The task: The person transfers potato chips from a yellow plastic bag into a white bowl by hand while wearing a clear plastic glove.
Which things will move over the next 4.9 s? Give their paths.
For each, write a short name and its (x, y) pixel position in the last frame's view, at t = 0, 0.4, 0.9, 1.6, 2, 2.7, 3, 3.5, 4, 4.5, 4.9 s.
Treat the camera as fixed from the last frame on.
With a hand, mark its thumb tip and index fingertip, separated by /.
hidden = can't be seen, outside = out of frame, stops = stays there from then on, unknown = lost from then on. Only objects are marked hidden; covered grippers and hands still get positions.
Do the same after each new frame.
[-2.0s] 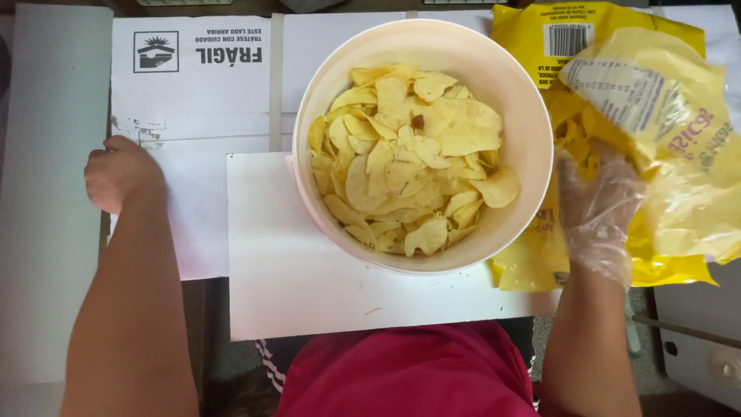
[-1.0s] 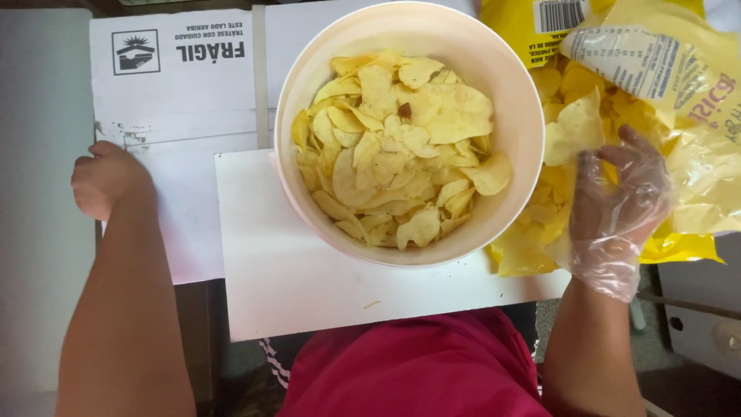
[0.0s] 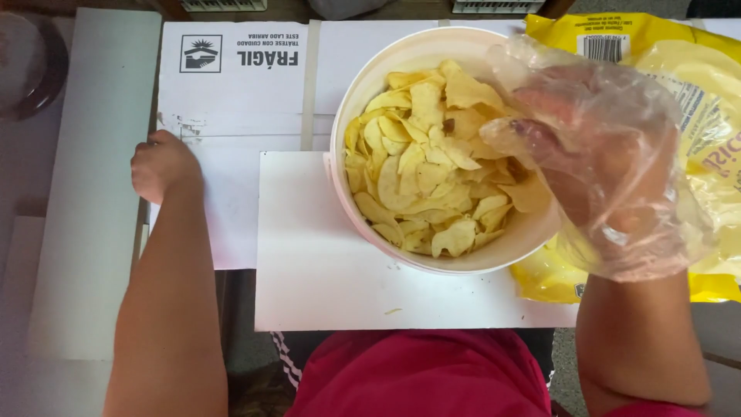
curled potato chip: hidden hidden hidden (629, 166) (607, 150) (517, 150) stops
round potato chip: hidden hidden hidden hidden hidden hidden hidden hidden hidden (581, 156) (455, 142)
right hand: (518, 92)/(521, 95) (558, 196)/(555, 183) (591, 196)/(584, 199) (638, 188)/(643, 187) (728, 171)/(696, 144) (678, 126)/(652, 103) (565, 210)/(581, 199) (585, 200)/(594, 211) (612, 200)/(606, 199) (623, 162)/(640, 170) (633, 154)/(637, 137)

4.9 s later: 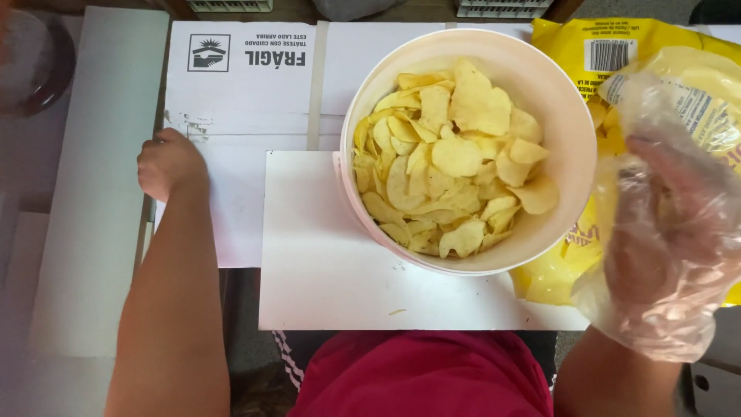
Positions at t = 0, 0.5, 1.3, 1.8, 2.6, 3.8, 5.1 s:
small potato chip: hidden hidden (582, 202) (619, 160) (437, 100) stops
right hand: (630, 165)/(634, 148) (563, 209)/(573, 202) (603, 192)/(609, 184) (628, 183)/(635, 175) (531, 103)/(507, 70) (572, 215)/(568, 205) (672, 113)/(694, 92)

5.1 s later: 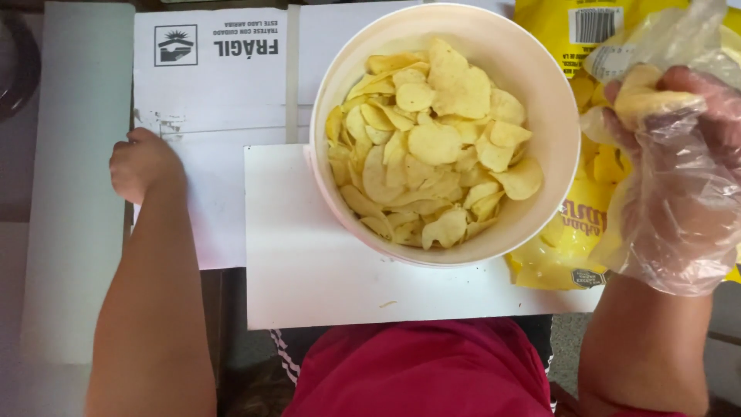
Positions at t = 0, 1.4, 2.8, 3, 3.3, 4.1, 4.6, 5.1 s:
bunch of oval potato chips: (648, 97) (481, 91) stops
right hand: (651, 100)/(674, 76) (598, 205)/(606, 217) (596, 190)/(603, 169) (641, 196)/(665, 163) (545, 191)/(555, 186) (563, 184)/(573, 169) (555, 179)/(560, 161) (558, 179)/(562, 174)

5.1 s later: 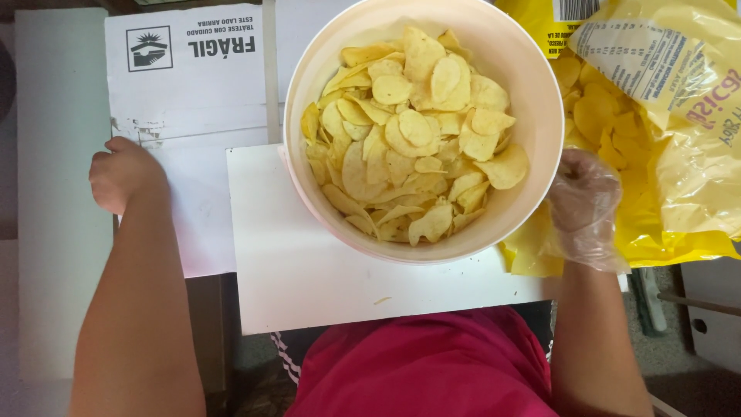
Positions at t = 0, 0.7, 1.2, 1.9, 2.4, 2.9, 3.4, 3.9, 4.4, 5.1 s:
few small potato chips: hidden (568, 156) (563, 123) (390, 136) (390, 136) (390, 136) (390, 136) (390, 136) hidden hidden
small potato chip pieces: hidden hidden hidden hidden hidden hidden (556, 205) (607, 96) (402, 80) (402, 80)
right hand: (538, 164)/(542, 159) (604, 159)/(582, 145) (630, 153)/(564, 97) (522, 194)/(527, 69) (534, 210)/(557, 201) (570, 200)/(568, 204) (559, 198)/(554, 192) (634, 129)/(631, 78) (581, 109)/(576, 68) (522, 137)/(528, 140)

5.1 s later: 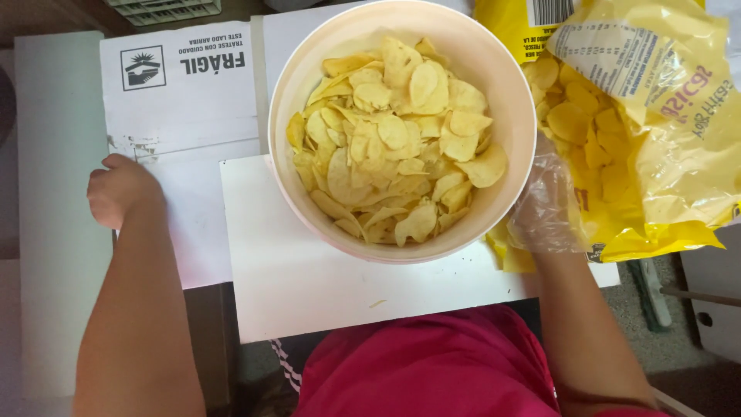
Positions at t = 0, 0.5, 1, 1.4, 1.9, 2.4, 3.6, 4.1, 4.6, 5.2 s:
handful of potato chips: hidden hidden (559, 134) (549, 158) (545, 167) (598, 129) (340, 106) stops
left hand: (100, 166)/(121, 179) (102, 166)/(124, 179) (101, 165)/(123, 177) (102, 163)/(120, 176) (100, 162)/(119, 174) (122, 177)/(117, 168) (111, 168)/(117, 171) (103, 164)/(121, 179) stops
right hand: (496, 143)/(503, 146) (498, 157)/(517, 131) (543, 147)/(564, 130) (558, 170)/(559, 158) (565, 159)/(559, 138) (598, 118)/(595, 103) (572, 171)/(601, 114) (506, 212)/(543, 192) (518, 186)/(524, 193) (539, 182)/(554, 180)

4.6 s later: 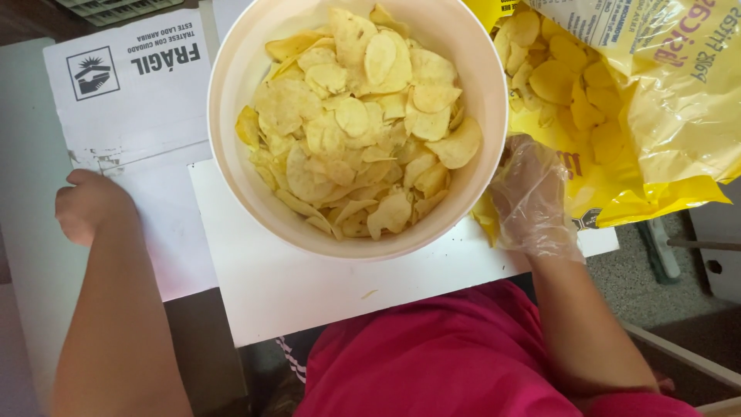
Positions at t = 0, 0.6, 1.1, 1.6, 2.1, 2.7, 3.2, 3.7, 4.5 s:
oblong potato chip: hidden (530, 162) (583, 87) (355, 166) stops
pale potato chip: hidden hidden hidden hidden hidden hidden (523, 159) (525, 153) (410, 85)
right hand: (495, 162)/(502, 168) (516, 155)/(532, 151) (546, 111)/(574, 94) (365, 146)/(331, 58) (492, 92)/(510, 62) (522, 173)/(525, 190) (528, 162)/(530, 154) (524, 161)/(531, 139) (538, 95)/(524, 7)

